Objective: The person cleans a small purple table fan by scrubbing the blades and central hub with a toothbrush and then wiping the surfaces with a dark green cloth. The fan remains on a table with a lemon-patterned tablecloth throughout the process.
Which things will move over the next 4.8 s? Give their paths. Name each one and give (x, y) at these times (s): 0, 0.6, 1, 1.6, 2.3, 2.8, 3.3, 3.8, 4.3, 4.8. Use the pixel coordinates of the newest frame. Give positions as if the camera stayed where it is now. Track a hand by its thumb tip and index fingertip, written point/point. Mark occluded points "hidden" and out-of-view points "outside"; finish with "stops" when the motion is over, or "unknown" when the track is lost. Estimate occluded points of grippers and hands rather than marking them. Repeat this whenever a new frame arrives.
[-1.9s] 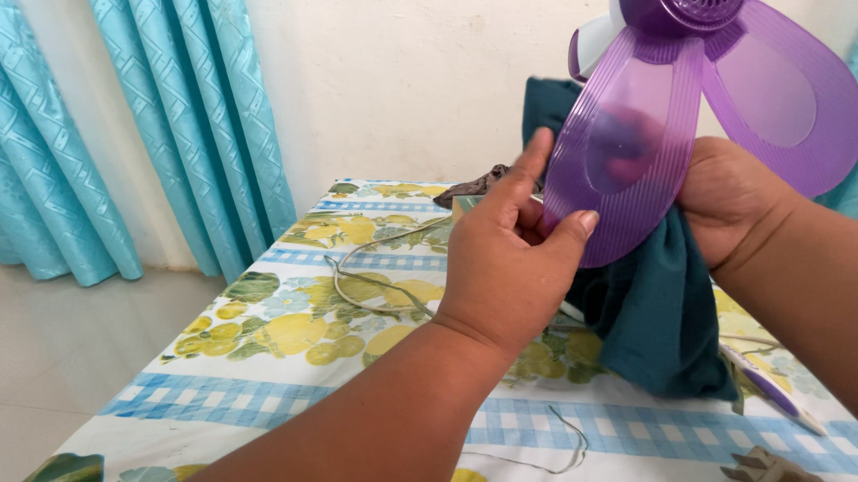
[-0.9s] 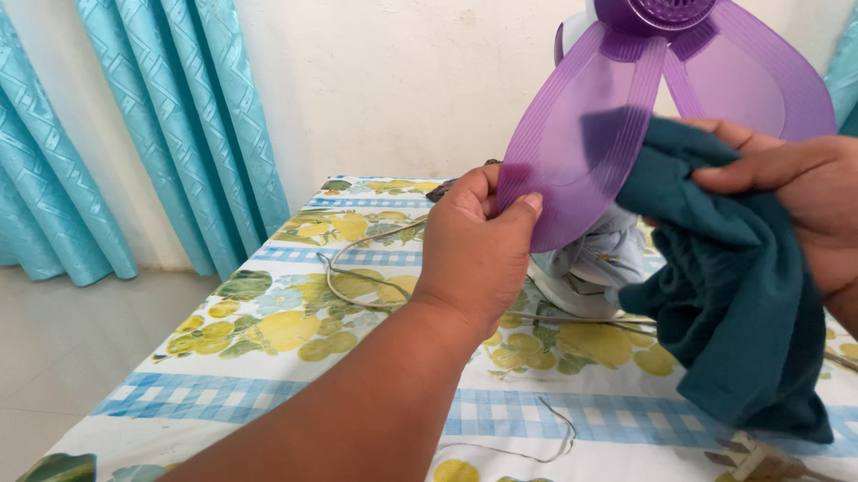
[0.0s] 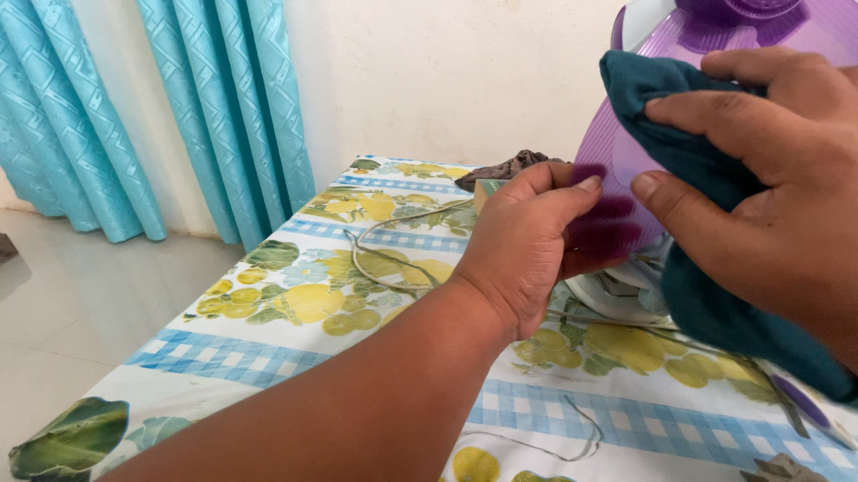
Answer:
dark green cloth: (717, 241) (716, 266) (683, 248) (687, 260) (643, 299) (686, 279) (680, 289) (622, 316) (603, 315) (617, 317)
purple table fan: (684, 54) (691, 52) (703, 23) (708, 45) (723, 83) (728, 61) (728, 65) (722, 84) stops
left hand: (592, 177)/(605, 175) (577, 157)/(601, 170) (564, 147)/(604, 164) (562, 147)/(599, 160) (549, 140)/(601, 164) (548, 142)/(604, 159) (546, 143)/(600, 157) (545, 143)/(599, 158) (551, 143)/(609, 162) (554, 147)/(604, 163)
right hand: (667, 181)/(677, 114) (681, 161)/(659, 133) (669, 174)/(663, 106) (679, 168)/(647, 124) (643, 278)/(605, 232) (691, 208)/(664, 152) (699, 222)/(671, 171) (634, 313)/(601, 255) (630, 315)/(575, 232) (638, 309)/(581, 231)

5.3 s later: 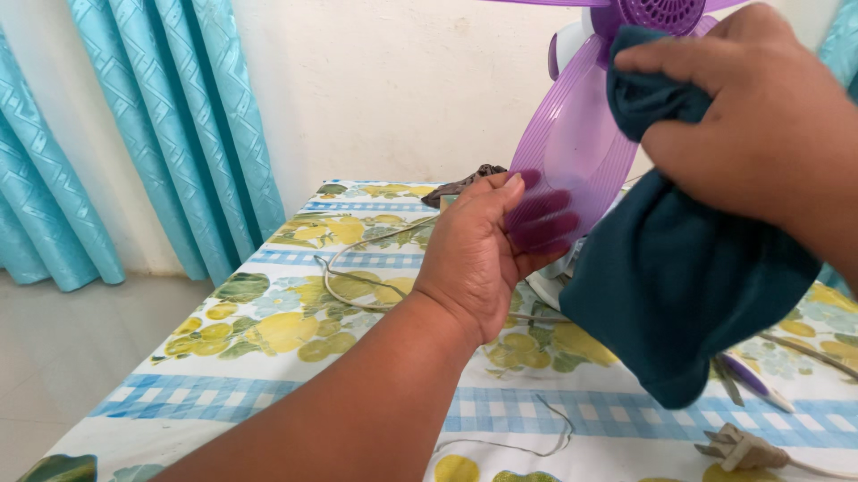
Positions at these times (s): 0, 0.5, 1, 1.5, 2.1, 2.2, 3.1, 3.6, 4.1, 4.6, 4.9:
dark green cloth: (677, 248) (649, 339) (678, 275) (631, 351) (655, 223) (646, 244) (639, 295) (670, 295) (629, 363) (678, 329) (655, 327)
purple table fan: (597, 107) (629, 104) (599, 104) (630, 106) (576, 128) (573, 143) (630, 99) (633, 79) (626, 104) (628, 95) (630, 96)
left hand: (511, 177)/(538, 174) (512, 178)/(538, 175) (514, 177)/(536, 174) (512, 178)/(537, 176) (524, 190)/(548, 183) (509, 176)/(548, 181) (495, 172)/(548, 185) (515, 180)/(547, 180) (510, 182)/(539, 182) (516, 184)/(511, 182) (593, 218)/(569, 230)
right hand: (663, 137)/(635, 63) (623, 259)/(579, 182) (664, 165)/(632, 89) (610, 293)/(569, 216) (628, 115)/(620, 31) (619, 139)/(606, 53) (639, 211)/(605, 146) (640, 189)/(615, 112) (603, 316)/(562, 254) (667, 230)/(595, 240) (633, 230)/(584, 228)

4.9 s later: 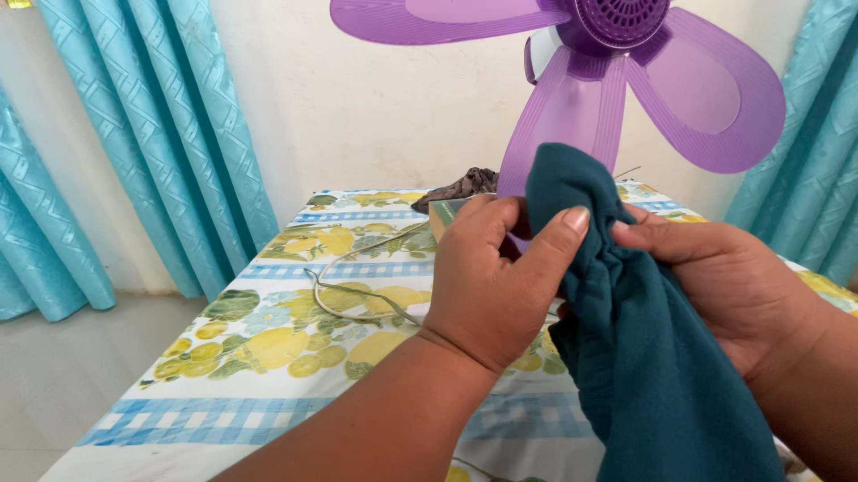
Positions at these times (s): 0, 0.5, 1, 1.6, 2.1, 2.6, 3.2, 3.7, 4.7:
dark green cloth: (643, 328) (621, 325) (599, 319) (505, 313) (488, 242) (527, 232) (509, 245) (528, 260) (523, 256)
purple table fan: (601, 100) (601, 100) (622, 98) (590, 97) (598, 101) (597, 103) (618, 108) (597, 107) (623, 114)
left hand: (577, 222)/(555, 234) (568, 188)/(571, 205) (539, 159)/(557, 179) (419, 117)/(443, 139) (539, 179)/(507, 137) (538, 252)/(583, 194) (552, 155)/(576, 93) (548, 213)/(585, 161) (588, 139)/(597, 64)
right hand: (619, 231)/(571, 230) (616, 204)/(579, 226) (618, 199)/(621, 220) (608, 211)/(583, 202) (593, 234)/(570, 198) (604, 240)/(589, 189) (608, 236)/(593, 183) (612, 234)/(593, 185) (614, 237)/(601, 184)

